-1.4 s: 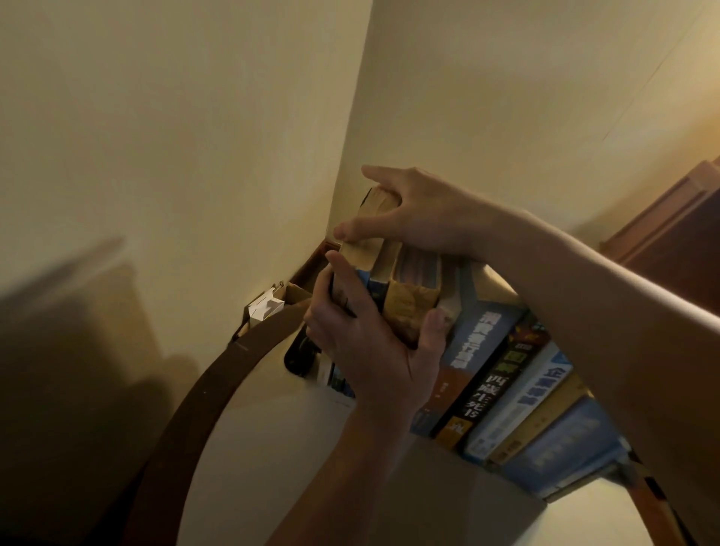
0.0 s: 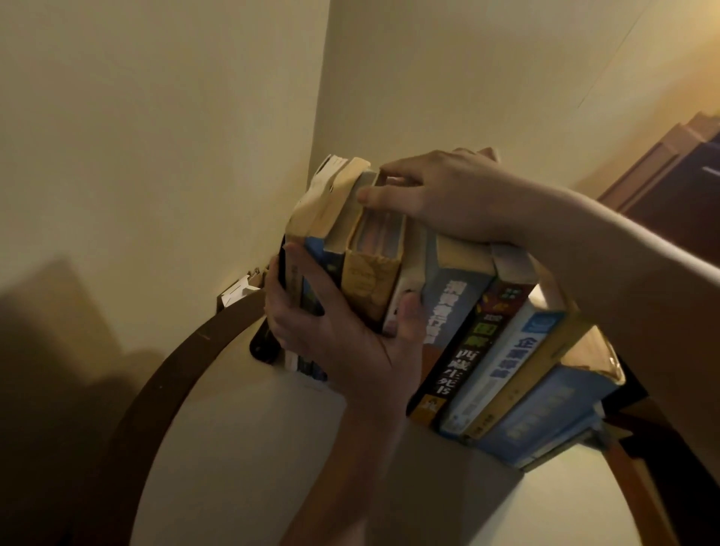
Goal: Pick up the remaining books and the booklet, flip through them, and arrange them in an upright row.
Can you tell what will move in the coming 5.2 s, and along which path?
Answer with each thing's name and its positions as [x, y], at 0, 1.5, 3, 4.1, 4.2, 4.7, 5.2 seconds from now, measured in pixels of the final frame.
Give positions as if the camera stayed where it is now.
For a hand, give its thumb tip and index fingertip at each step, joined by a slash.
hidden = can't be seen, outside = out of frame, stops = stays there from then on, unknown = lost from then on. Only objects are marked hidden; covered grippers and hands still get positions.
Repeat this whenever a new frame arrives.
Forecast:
light blue and white booklet: [559, 442] [559, 442] [559, 442] [566, 446] [570, 446] [593, 460] [585, 470]
bunch of worn paperbacks: [360, 276] [358, 274] [346, 304] [344, 314] stops
left hand: [399, 274]/[292, 245] [395, 266]/[269, 266] [468, 226]/[465, 184] [577, 266]/[506, 226] [556, 261]/[506, 219] [546, 255]/[483, 208] [547, 259]/[463, 242]
right hand: [353, 182]/[371, 190] [343, 189]/[371, 183] outside/[703, 344] [616, 435]/[626, 400] [629, 434]/[627, 406] [657, 464]/[656, 467] [643, 483]/[660, 448]

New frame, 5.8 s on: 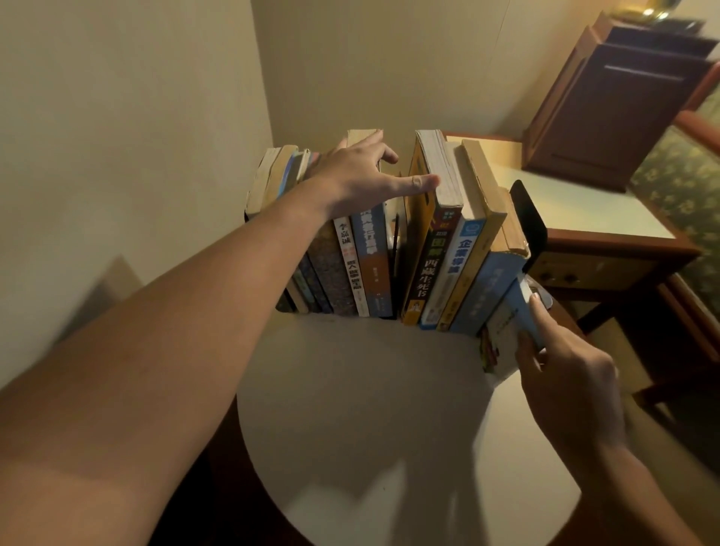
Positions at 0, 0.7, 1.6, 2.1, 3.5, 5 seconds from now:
light blue and white booklet: [510, 330] [413, 273] [390, 277] [396, 264] [389, 271] [389, 271]
thin dark book: [512, 315] [512, 315] [512, 315] [512, 315] [511, 325] [435, 290]
black and yellow book: [432, 248] [432, 248] [432, 248] [432, 248] [432, 248] [443, 216]
left hand: [437, 181]/[399, 162] [436, 182]/[398, 162] [439, 182]/[402, 158] [459, 186]/[424, 153] [408, 191]/[404, 216] [432, 208]/[408, 178]
right hand: [525, 346]/[537, 301] [432, 326]/[464, 289] [403, 294]/[403, 242] [390, 275]/[397, 242] [526, 332]/[527, 279] [435, 339]/[460, 293]

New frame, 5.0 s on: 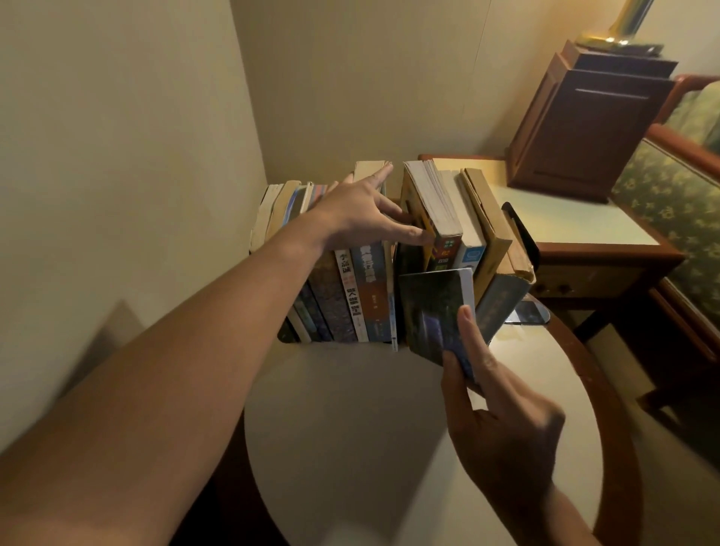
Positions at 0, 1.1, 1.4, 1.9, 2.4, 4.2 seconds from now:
thin dark book: [439, 319] [399, 291] [397, 292] [397, 296] [397, 297] [392, 300]
black and yellow book: [439, 242] [435, 254] [429, 252] [427, 254] [425, 253] [399, 269]
white and blue book: [470, 250] [470, 250] [459, 262] [454, 263] [455, 263] [440, 253]
tall tan book: [492, 253] [492, 253] [492, 253] [492, 253] [492, 253] [454, 248]
thick worn blue book: [506, 293] [506, 293] [506, 293] [506, 293] [506, 293] [468, 268]
left hand: [429, 236]/[402, 206] [428, 183]/[386, 155] [431, 185]/[390, 157] [435, 188]/[393, 160] [437, 192]/[397, 162] [463, 200]/[457, 179]
right hand: [443, 366]/[464, 321] [407, 314]/[405, 262] [404, 306]/[393, 261] [404, 304]/[404, 267] [402, 304]/[398, 275] [426, 284]/[463, 298]

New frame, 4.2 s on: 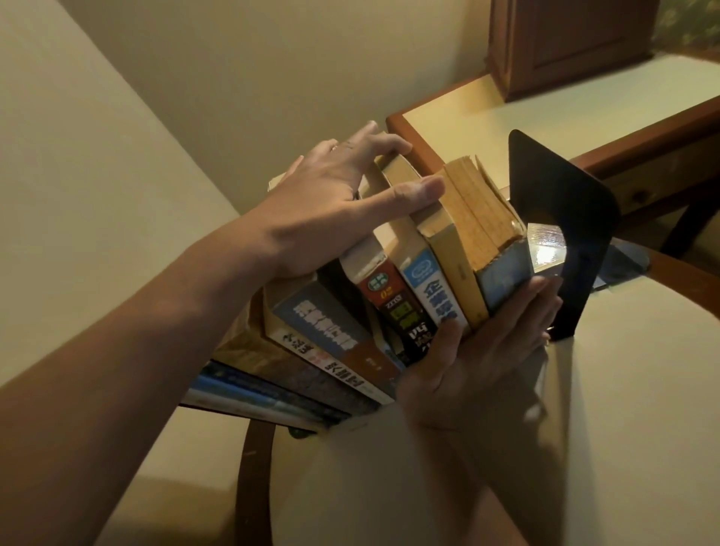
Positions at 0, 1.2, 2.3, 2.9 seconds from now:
white and blue book: [431, 287] [418, 286] [432, 304] [432, 304]
tall tan book: [453, 265] [436, 256] [455, 278] [434, 286]
thick worn blue book: [495, 259] [483, 253] [494, 274] [474, 268]
left hand: [433, 176]/[419, 139] [427, 181]/[401, 131] [289, 238]/[269, 202] [243, 297]/[219, 248]
right hand: [443, 309]/[507, 298] [490, 268]/[499, 241] [435, 254]/[432, 165] [360, 300]/[364, 217]

